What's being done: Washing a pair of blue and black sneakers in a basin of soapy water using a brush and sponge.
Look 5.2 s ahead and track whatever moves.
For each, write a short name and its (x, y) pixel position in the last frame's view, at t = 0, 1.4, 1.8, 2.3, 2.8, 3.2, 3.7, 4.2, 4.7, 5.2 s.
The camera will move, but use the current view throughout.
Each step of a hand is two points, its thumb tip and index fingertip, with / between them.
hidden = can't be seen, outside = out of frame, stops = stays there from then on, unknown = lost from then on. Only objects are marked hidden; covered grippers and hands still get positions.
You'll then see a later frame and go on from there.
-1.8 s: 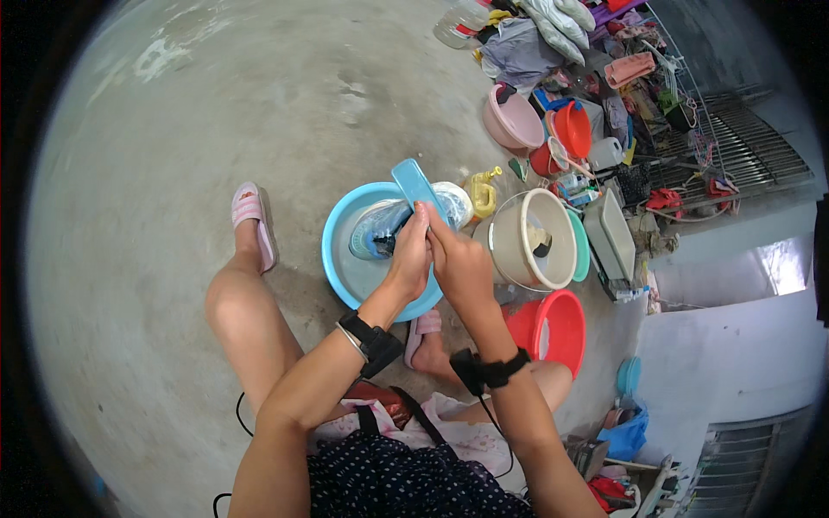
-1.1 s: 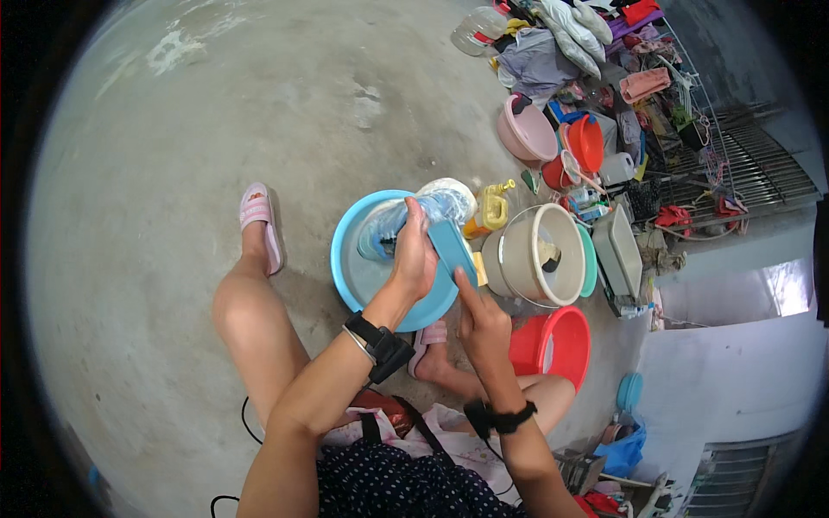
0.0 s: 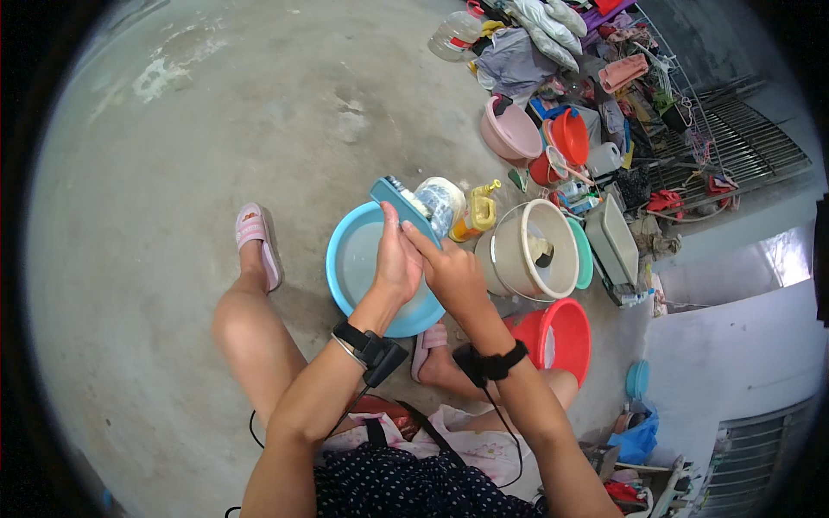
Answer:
blue and white sneaker: (431, 210) (447, 218) (446, 222) (434, 234) (443, 220) (444, 216) (429, 232) (430, 233) (435, 226) (427, 219)
blue scrub brush: (407, 212) (440, 239) (428, 215) (473, 214) (433, 234) (427, 223) (459, 195) (471, 222) (445, 234) (455, 201)
left hand: (382, 198)/(422, 193) (408, 200)/(430, 202) (401, 206)/(425, 207) (392, 204)/(416, 200) (394, 209)/(417, 204) (401, 211)/(425, 206) (395, 209)/(421, 203) (392, 208)/(418, 203) (419, 213)/(439, 213) (429, 221)/(437, 216)
right hand: (433, 256)/(413, 225) (444, 277)/(451, 246) (440, 264)/(443, 233) (469, 250)/(480, 223) (450, 272)/(456, 242) (443, 264)/(446, 234) (458, 243)/(466, 212) (466, 260)/(476, 233) (448, 275)/(452, 245) (462, 242)/(467, 211)

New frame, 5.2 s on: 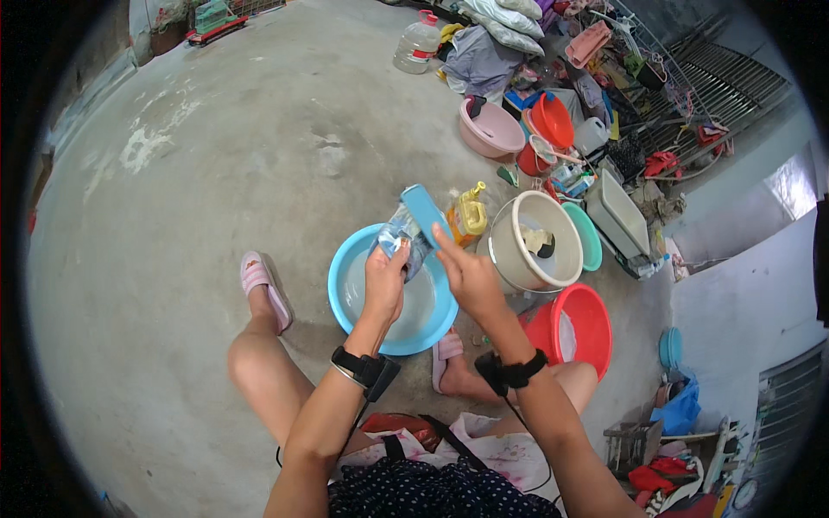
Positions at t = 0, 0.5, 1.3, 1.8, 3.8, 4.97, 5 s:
blue and white sneaker: (404, 238) (401, 245) (409, 241) (420, 243) (454, 282) stops
blue scrub brush: (426, 216) (456, 209) (442, 237) (447, 221) (450, 226) (465, 244) (465, 251)
left hand: (406, 240)/(414, 233) (422, 257)/(426, 246) (448, 287)/(453, 272) (449, 294)/(463, 280) (459, 341)/(471, 330) (466, 343)/(473, 323) (467, 342)/(473, 323)
right hand: (441, 254)/(439, 223) (469, 242)/(468, 215) (479, 258)/(468, 237) (473, 246)/(462, 225) (480, 244)/(469, 230) (490, 264)/(478, 249) (492, 267)/(481, 251)

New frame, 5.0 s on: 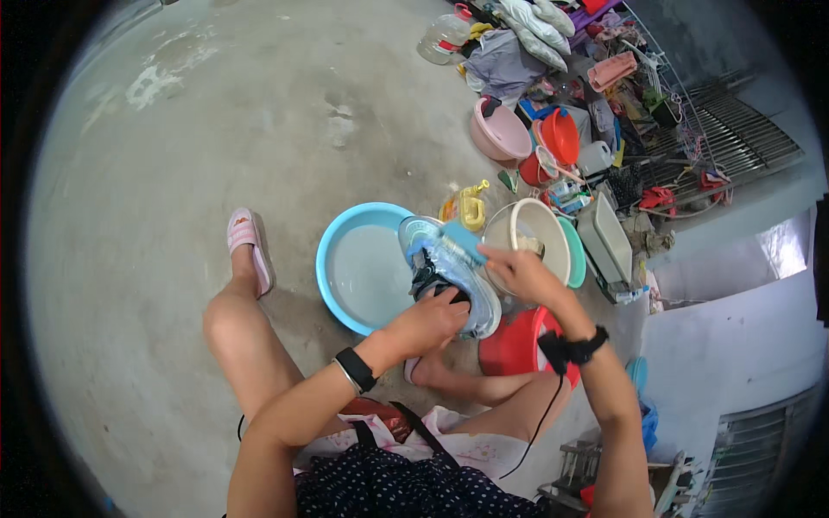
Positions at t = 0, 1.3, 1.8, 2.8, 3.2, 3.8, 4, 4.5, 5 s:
blue and white sneaker: (451, 272) (446, 264) (449, 267) (416, 245) (403, 253) (426, 258) (423, 245) (406, 239) (424, 242)
blue scrub brush: (464, 241) (429, 233) (438, 221) (469, 243) (433, 241) (438, 224) (438, 256) (437, 237) (474, 219)
left hand: (452, 334)/(461, 315) (448, 329)/(462, 313) (452, 332)/(467, 316) (442, 277)/(443, 265) (430, 255)/(432, 251) (392, 227)/(427, 228) (397, 227)/(428, 229) (432, 269)/(431, 273) (446, 281)/(441, 281)
right hand: (490, 261)/(480, 244) (467, 247)/(455, 231) (468, 237)/(458, 221) (489, 273)/(485, 250) (461, 278)/(462, 247) (452, 270)/(453, 238) (447, 302)/(448, 269) (462, 280)/(457, 251) (494, 255)/(491, 230)

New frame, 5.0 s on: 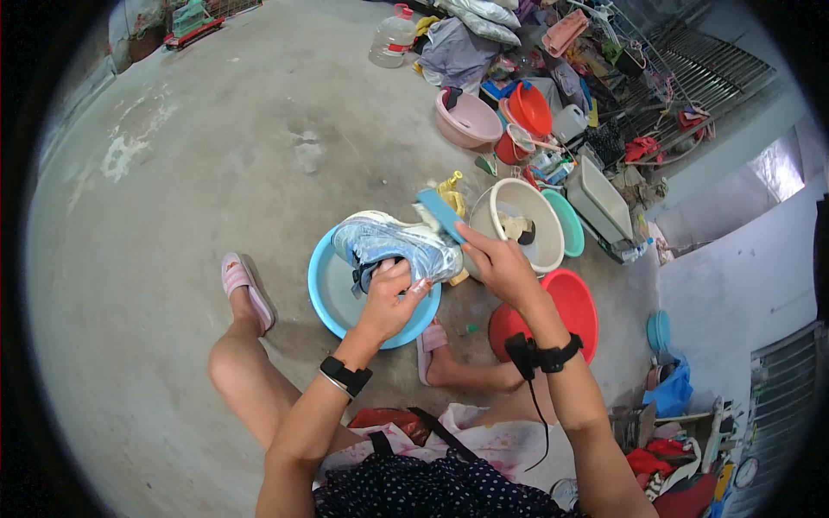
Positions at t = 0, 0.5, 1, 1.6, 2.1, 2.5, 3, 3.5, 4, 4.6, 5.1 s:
blue scrub brush: (442, 215) (443, 228) (393, 262) (433, 230) (405, 243) (398, 241) (402, 229) (432, 213) (405, 238) (383, 263) (405, 226)
left hand: (425, 281)/(422, 282) (373, 235)/(396, 228) (359, 230)/(385, 219) (350, 226)/(389, 216) (351, 232)/(396, 224) (338, 239)/(399, 228) (353, 242)/(400, 232) (370, 244)/(390, 239) (354, 230)/(387, 220) (340, 234)/(372, 221) (337, 236)/(370, 221)
right hand: (469, 246)/(461, 221) (459, 274)/(455, 242) (416, 301)/(406, 270) (446, 270)/(444, 240) (431, 289)/(426, 255) (432, 283)/(421, 250) (433, 255)/(423, 234) (461, 254)/(451, 228) (430, 282)/(424, 253) (419, 297)/(409, 268) (427, 272)/(420, 244)

